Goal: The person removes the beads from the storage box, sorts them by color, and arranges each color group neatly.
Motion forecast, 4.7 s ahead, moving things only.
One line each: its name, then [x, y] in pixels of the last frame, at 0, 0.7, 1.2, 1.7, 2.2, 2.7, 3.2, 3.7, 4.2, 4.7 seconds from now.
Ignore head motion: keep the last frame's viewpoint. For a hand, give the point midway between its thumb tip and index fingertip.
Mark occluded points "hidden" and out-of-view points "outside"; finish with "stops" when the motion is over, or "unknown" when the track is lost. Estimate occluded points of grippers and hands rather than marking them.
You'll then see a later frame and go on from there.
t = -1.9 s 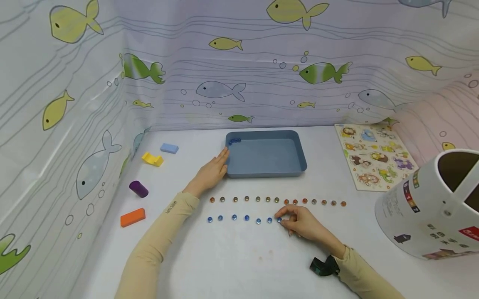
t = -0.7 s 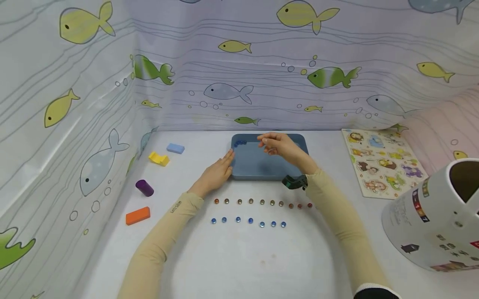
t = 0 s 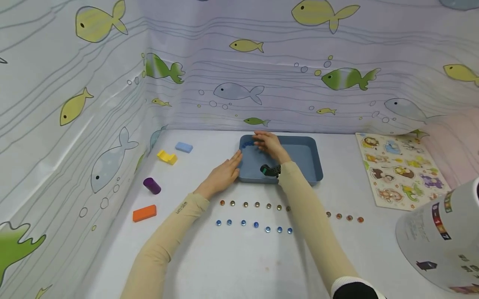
blue glass bead: [252, 144] [257, 144] [259, 144] [256, 146] [256, 148] [260, 151] [266, 152] [262, 163] [250, 174] hidden
right hand: [252, 134] [252, 141] [254, 144] [251, 146] [251, 148] [256, 149] [261, 149] [257, 160] [245, 174] [238, 177]

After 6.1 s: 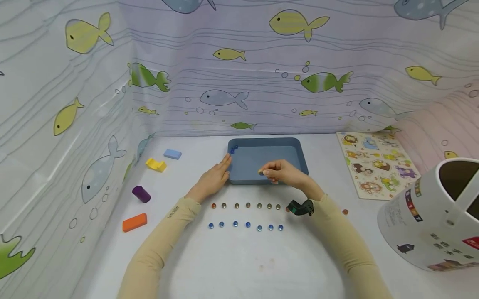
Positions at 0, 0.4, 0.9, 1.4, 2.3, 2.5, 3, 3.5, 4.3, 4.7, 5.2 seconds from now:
blue glass bead: [261, 173] [286, 204] [292, 225] stops
blue glass bead: [236, 147] [236, 147] [236, 147] [236, 147] [236, 147] [236, 147] [236, 147] [233, 152] [233, 151] [240, 146] [255, 148]
right hand: [257, 173] [282, 204] [290, 225] [287, 228] [274, 161] [259, 145] [238, 145] [228, 152] [228, 149] [237, 144] [251, 146]

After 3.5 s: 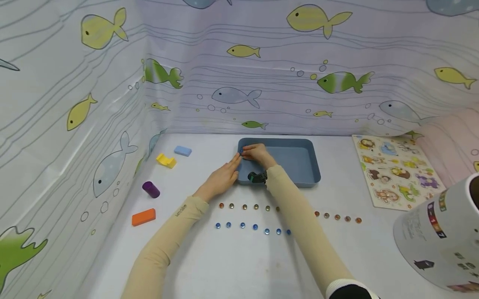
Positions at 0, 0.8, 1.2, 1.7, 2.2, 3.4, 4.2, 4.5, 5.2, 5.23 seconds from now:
blue glass bead: [243, 151] [243, 151] [251, 146] [266, 149] [283, 163] [311, 225] [309, 231] stops
right hand: [238, 151] [239, 148] [248, 144] [262, 147] [281, 165] [309, 226] [303, 233] [305, 232] [289, 172] [287, 169]

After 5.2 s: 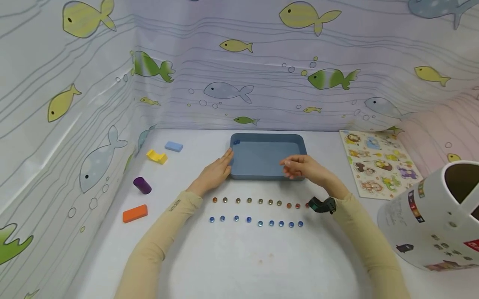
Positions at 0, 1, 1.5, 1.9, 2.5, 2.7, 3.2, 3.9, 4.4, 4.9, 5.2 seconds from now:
blue glass bead: [235, 144] [235, 144] [235, 146] [234, 148] [236, 149] [238, 145] [254, 139] [270, 144] [294, 159] [309, 199] [312, 219]
right hand: [279, 163] [237, 143] [234, 141] [230, 148] [230, 152] [233, 146] [250, 138] [265, 143] [289, 160] [305, 201] [309, 221]

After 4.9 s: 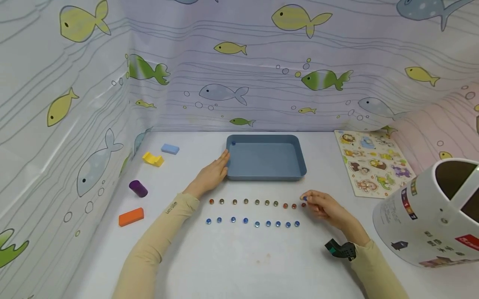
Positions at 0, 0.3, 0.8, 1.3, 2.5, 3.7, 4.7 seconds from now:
blue glass bead: [304, 199] [308, 219] [306, 224] stops
right hand: [300, 201] [305, 221] [303, 227] [307, 221] [244, 137] [225, 148] [226, 150]

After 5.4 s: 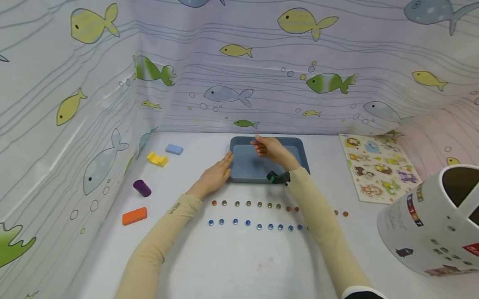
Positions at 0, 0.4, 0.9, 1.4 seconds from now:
blue glass bead: [254, 140] [267, 146] [295, 171] [326, 212]
right hand: [249, 140] [261, 145] [290, 171] [323, 212]

